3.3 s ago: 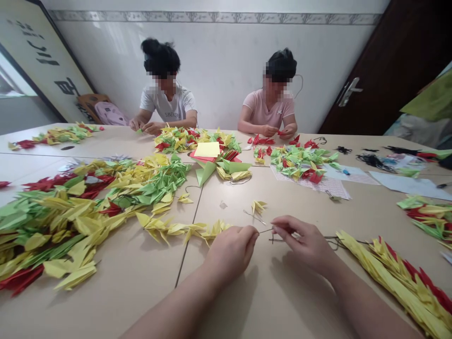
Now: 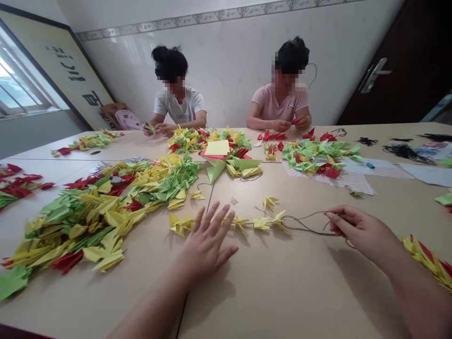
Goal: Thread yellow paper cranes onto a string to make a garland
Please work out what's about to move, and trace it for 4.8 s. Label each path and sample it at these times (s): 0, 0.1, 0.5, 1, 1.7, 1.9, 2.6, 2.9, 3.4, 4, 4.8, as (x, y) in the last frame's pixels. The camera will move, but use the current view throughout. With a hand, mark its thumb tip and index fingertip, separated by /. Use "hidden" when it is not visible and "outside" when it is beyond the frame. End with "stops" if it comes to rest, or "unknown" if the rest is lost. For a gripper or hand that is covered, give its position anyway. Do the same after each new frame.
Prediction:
yellow paper crane garland on dark string: (233, 224) (240, 225) (233, 223) (240, 224) (243, 231) (247, 243) (227, 229) (237, 227) (231, 226) (220, 225) (213, 225)
long bundle of strung yellow cranes: (427, 262) (427, 262) (427, 262) (427, 262) (427, 262) (427, 262) (427, 262) (427, 262) (427, 262) outside (379, 264)
left hand: (232, 248)/(232, 214) (240, 253)/(242, 220) (236, 250)/(240, 220) (175, 207)/(182, 205) (195, 222)/(194, 221) (173, 220)/(177, 217) unknown

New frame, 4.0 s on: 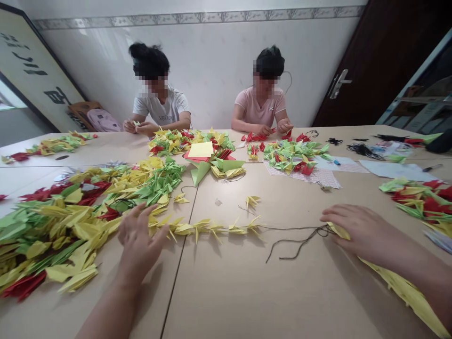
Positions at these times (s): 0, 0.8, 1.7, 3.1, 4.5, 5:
yellow paper crane garland on dark string: (205, 228) (198, 229) (192, 230) (205, 227) (217, 242) (216, 242)
long bundle of strung yellow cranes: (392, 281) (337, 247) stops
left hand: (166, 225)/(160, 207) (157, 220)/(153, 210) (164, 222)/(166, 217) (190, 236)/(192, 238) (193, 239)/(194, 239) (195, 231)/(194, 222)
right hand: (333, 231)/(324, 223) (230, 247)/(222, 220) (197, 230)/(198, 234) (210, 227)/(204, 222) (220, 235)/(219, 241) (213, 229)/(209, 232)

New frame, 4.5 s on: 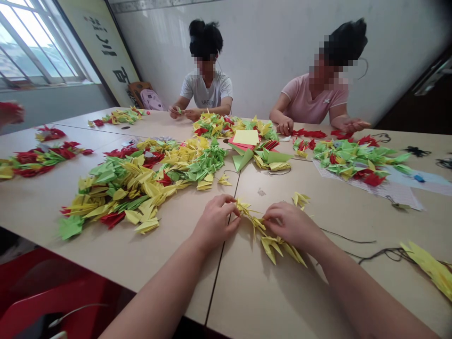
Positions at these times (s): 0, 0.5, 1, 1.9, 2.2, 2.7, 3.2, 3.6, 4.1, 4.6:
yellow paper crane garland on dark string: (258, 227) (255, 227) (259, 230) (257, 231) (258, 228) (253, 223) (251, 219) (261, 219) stops
left hand: (239, 218)/(240, 217) (240, 211)/(238, 203) (228, 204)/(235, 196) (228, 204)/(234, 195) (229, 205)/(234, 198) (215, 200)/(219, 192) (207, 196)/(211, 187) (225, 198)/(224, 188) (244, 215)/(249, 212) (247, 215)/(246, 212)
right hand: (265, 221)/(263, 226) (259, 213)/(253, 215) (264, 212)/(259, 213) (264, 214)/(259, 214) (264, 212)/(259, 214) (266, 224)/(260, 214) (285, 231)/(277, 223) (280, 230)/(275, 218) (282, 227)/(284, 232) (292, 222)/(290, 218)

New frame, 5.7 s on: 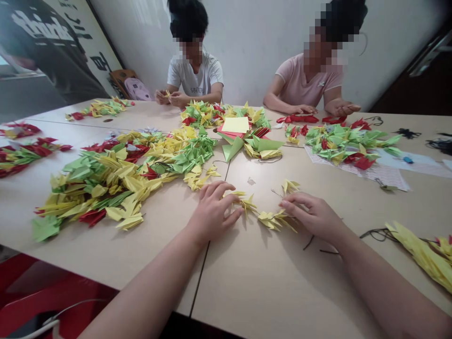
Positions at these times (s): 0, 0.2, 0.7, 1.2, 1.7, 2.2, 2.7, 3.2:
yellow paper crane garland on dark string: (251, 207) (251, 207) (251, 206) (249, 204) (244, 200) stops
long bundle of strung yellow cranes: (422, 258) (422, 258) (422, 258) (422, 258) (422, 258) (422, 258) (422, 258) outside
left hand: (241, 209)/(239, 203) (240, 209)/(238, 204) (239, 208)/(237, 205) (243, 214)/(249, 199) (237, 205)/(237, 191) (236, 202)/(237, 192) (236, 203)/(236, 202) (234, 202)/(234, 202)
right hand: (284, 204)/(282, 208) (295, 208)/(288, 204) (286, 211)/(290, 218) (387, 212)/(385, 209) (350, 213)/(346, 211) (354, 207)/(351, 208) (424, 224)/(424, 216) (404, 251)/(395, 235)

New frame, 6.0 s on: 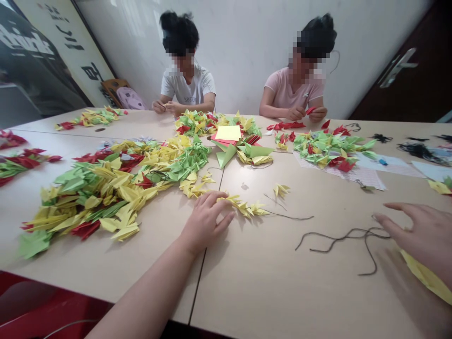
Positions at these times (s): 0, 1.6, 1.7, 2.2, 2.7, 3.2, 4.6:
yellow paper crane garland on dark string: (233, 202) (227, 201) (227, 201) (224, 201) (224, 201) (224, 201) (259, 176)
small bunch of yellow and green cranes: (255, 155) (273, 155) (274, 155) (273, 159) stops
short strand of yellow cranes: hidden hidden hidden (129, 206) (145, 219) (146, 214) (138, 220)
left hand: (231, 213)/(233, 207) (202, 186)/(206, 189) (201, 186)/(205, 189) (208, 217)/(212, 211) (133, 274)/(143, 255) (130, 245)/(132, 225) (218, 195)/(219, 185)
right hand: (376, 213)/(380, 208) (284, 155)/(284, 154) (285, 151)/(281, 152) (291, 206)/(284, 191) (310, 226)/(302, 215) (313, 226)/(305, 217) (320, 110)/(331, 119)

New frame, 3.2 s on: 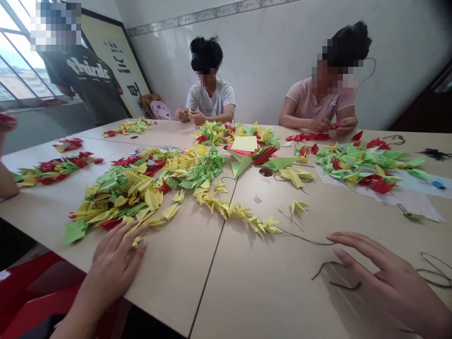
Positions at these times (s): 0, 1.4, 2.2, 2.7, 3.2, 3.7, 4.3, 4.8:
yellow paper crane garland on dark string: (237, 211) (272, 192) (302, 188) (277, 224) (267, 218) stops
short strand of yellow cranes: (162, 217) (155, 222) stops
left hand: (146, 244)/(149, 225) (229, 206)/(231, 196) (238, 243)/(251, 216) (228, 224)/(229, 216) (220, 215)/(218, 210) (219, 199)/(216, 207) (234, 221)/(236, 210) (261, 233)/(257, 203)
right hand: (335, 255)/(326, 242) (339, 131)/(353, 142) unknown

